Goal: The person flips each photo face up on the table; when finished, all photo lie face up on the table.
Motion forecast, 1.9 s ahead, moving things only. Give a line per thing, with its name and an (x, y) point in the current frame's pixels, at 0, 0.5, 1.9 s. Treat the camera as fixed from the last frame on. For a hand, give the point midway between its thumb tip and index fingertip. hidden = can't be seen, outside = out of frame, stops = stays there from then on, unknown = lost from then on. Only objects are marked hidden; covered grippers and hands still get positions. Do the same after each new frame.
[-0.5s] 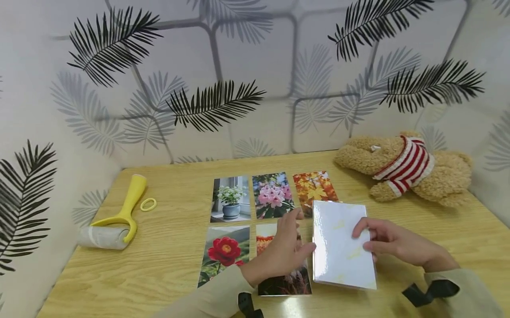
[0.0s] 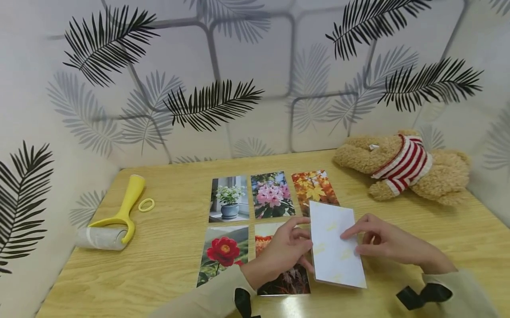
blue-sky red landscape photo with white back: (336, 245) (335, 250) (353, 261)
left hand: (310, 224) (319, 223) (338, 262)
right hand: (342, 236) (332, 230) (350, 231)

